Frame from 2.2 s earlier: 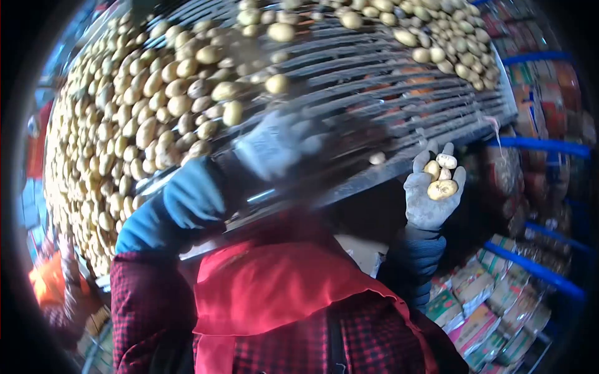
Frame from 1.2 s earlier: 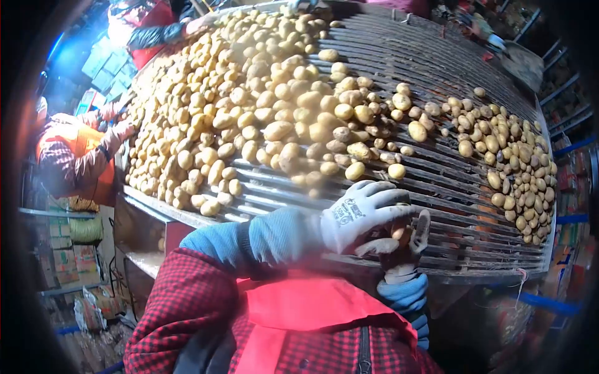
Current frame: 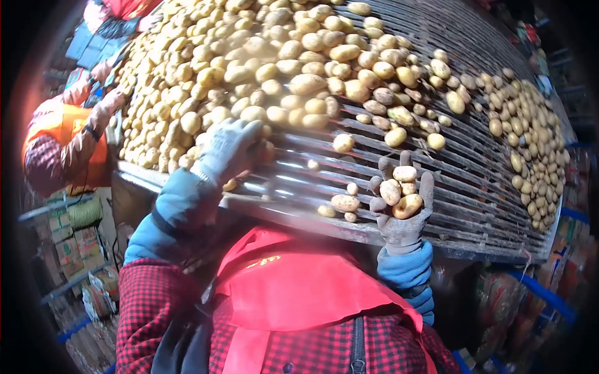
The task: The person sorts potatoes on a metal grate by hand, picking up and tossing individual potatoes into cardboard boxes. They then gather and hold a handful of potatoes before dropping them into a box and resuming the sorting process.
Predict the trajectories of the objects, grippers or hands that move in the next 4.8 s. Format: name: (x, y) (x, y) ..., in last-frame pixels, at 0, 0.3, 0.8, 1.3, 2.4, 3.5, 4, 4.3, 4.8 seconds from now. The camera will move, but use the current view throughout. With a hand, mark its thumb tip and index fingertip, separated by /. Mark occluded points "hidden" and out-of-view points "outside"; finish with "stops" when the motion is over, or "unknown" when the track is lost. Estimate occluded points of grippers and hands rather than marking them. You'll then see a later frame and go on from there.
handful of small potatoes: (402, 193) (435, 200) (426, 197) (411, 199) (414, 190) (411, 194) (397, 203) (331, 200) (196, 215)
small blemished potato: hidden hidden hidden hidden hidden hidden (295, 156) (216, 182) (165, 273)
left hand: (262, 144)/(262, 127) (315, 162)/(334, 144) (355, 194)/(364, 186) (426, 155)/(451, 131) (281, 77)/(279, 58) (345, 136)/(355, 130) (290, 129)/(300, 107) (186, 161)/(214, 141) (147, 268)/(151, 256)
right hand: (431, 176)/(406, 152) (462, 193)/(445, 166) (454, 185)/(432, 162) (430, 184)/(408, 171) (443, 178)/(420, 158) (439, 178)/(412, 159) (426, 182)/(397, 166) (360, 167)/(319, 157) (182, 185)/(176, 196)

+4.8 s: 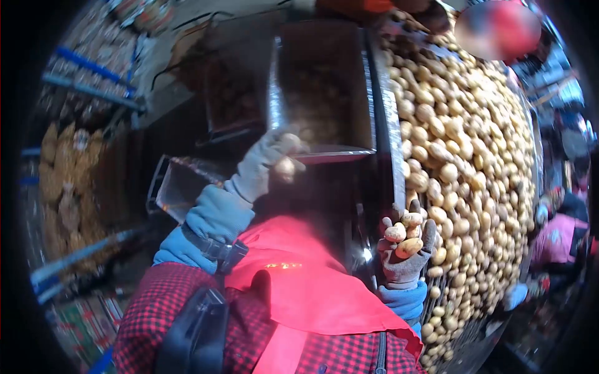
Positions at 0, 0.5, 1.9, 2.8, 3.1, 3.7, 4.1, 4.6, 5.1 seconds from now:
handful of small potatoes: (404, 235) (356, 185) hidden hidden hidden hidden hidden hidden hidden
small blemished potato: (286, 168) (202, 203) hidden hidden hidden hidden hidden hidden hidden
large pile of potatoes: (463, 168) (463, 168) (463, 168) (462, 174) (462, 171) (469, 171) (469, 171) (473, 163) (481, 167)
left hand: (285, 139)/(294, 130) (193, 194)/(180, 189) (346, 172)/(363, 153) (421, 235)/(448, 238) (436, 224)/(457, 235) (462, 190)/(484, 195) (483, 154)/(501, 146) (485, 149)/(503, 144) (479, 144)/(500, 142)
right hand: (436, 224)/(415, 202) (382, 160)/(354, 150) (472, 179)/(472, 168) (426, 252)/(461, 234) (438, 239)/(468, 219) (459, 204)/(491, 186) (493, 160)/(506, 158) (523, 185)/(529, 182) (518, 188)/(520, 188)

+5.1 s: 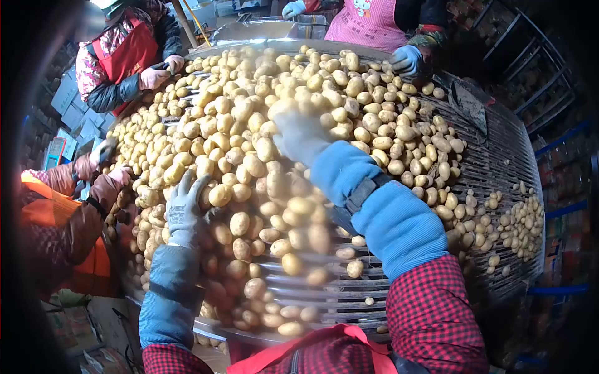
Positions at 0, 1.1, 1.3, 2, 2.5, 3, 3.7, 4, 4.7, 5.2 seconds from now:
large pile of potatoes: (267, 150) (290, 177) (329, 186) (416, 205) (461, 218) (456, 210) (428, 219) (393, 221) (400, 227) (369, 204)
pair of blemished potatoes: hidden hidden hidden hidden hidden (477, 286) (482, 284) (474, 284) (444, 271) (444, 271)
left hand: (211, 210)/(206, 177) (216, 207)/(205, 175) (214, 205)/(205, 174) (434, 247)/(458, 227) (462, 273)/(475, 259) (474, 244)/(477, 229) (450, 239)/(458, 223) (396, 270)/(409, 250) (413, 247)/(430, 224) (359, 269)/(369, 250)
right hand: (274, 133)/(276, 123) (388, 177)/(358, 174) (394, 215)/(379, 206) (487, 279)/(486, 267) (489, 277)/(483, 269) (489, 275)/(482, 267) (496, 277)/(485, 265) (491, 276)/(481, 263) (462, 259)/(449, 249) (461, 258)/(445, 247)

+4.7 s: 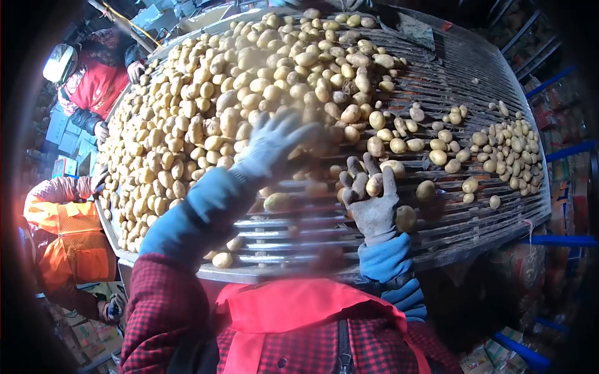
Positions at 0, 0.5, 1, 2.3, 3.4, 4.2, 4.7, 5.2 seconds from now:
large pile of potatoes: (225, 117) (236, 120) (231, 108) (226, 121) (242, 115) (241, 125) (237, 122) (224, 132)
pair of blemished potatoes: (368, 185) (366, 184) (362, 187) (358, 189) stops
left hand: (306, 155)/(315, 124) (260, 187)/(263, 165) (279, 143)/(282, 111) (211, 171)/(209, 157) (270, 78)/(273, 64) (231, 101)/(234, 82) (259, 161)/(252, 140) (205, 215)/(200, 200)
right hand: (390, 169)/(367, 158) (388, 167)/(362, 155) (382, 170)/(355, 159) (379, 170)/(353, 161) (384, 173)/(355, 163) (379, 169)/(352, 159) stops

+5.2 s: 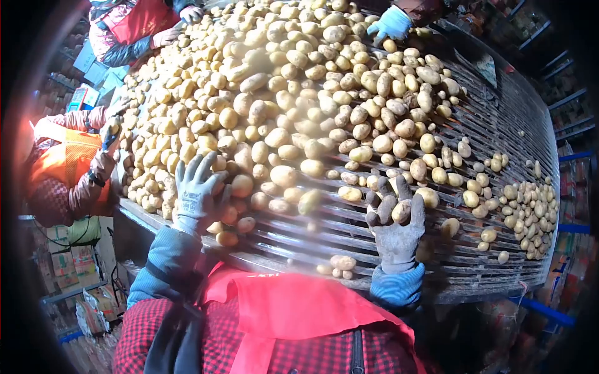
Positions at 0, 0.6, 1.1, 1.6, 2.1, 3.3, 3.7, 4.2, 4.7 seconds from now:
large pile of potatoes: (262, 103) (261, 111) (250, 117) (257, 117) (245, 119) stops
pair of blemished potatoes: (394, 210) (396, 210) (395, 210) (392, 212) (385, 211) (235, 269) (201, 284) (178, 345) hidden
potato with a whitish rotten patch: hidden hidden hidden hidden (227, 137) (210, 256) (185, 277) (173, 348) hidden
left hand: (223, 188)/(222, 172) (281, 240)/(289, 226) (218, 230)/(223, 218) (227, 153)/(235, 130) (234, 149)/(235, 133) (182, 263)/(191, 236) (199, 306)/(201, 293) (232, 314)/(231, 304) (191, 297)/(195, 293)
right hand: (424, 198)/(399, 178) (424, 197)/(400, 177) (423, 196)/(398, 176) (419, 197)/(393, 177) (419, 195)/(389, 176) (218, 246)/(205, 237) (180, 260)/(176, 264) (160, 340)/(169, 341) (151, 290)/(157, 286)

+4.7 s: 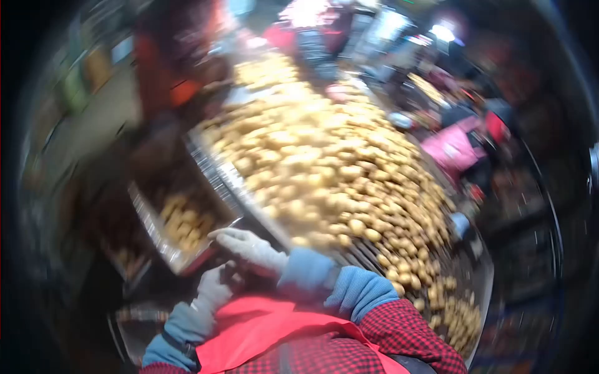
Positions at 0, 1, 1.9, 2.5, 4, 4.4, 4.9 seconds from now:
left hand: (238, 272)/(241, 272) (323, 241)/(333, 228) (320, 240)/(329, 226) (321, 241)/(330, 227) (399, 284)/(413, 275) (365, 291)/(374, 295) (383, 305)/(389, 305)
right hand: (220, 238)/(211, 238) (386, 261)/(387, 251) (353, 218)/(357, 216) (354, 221)/(358, 218) (417, 293)/(403, 280) (414, 304)/(407, 290) (413, 306)/(406, 293)

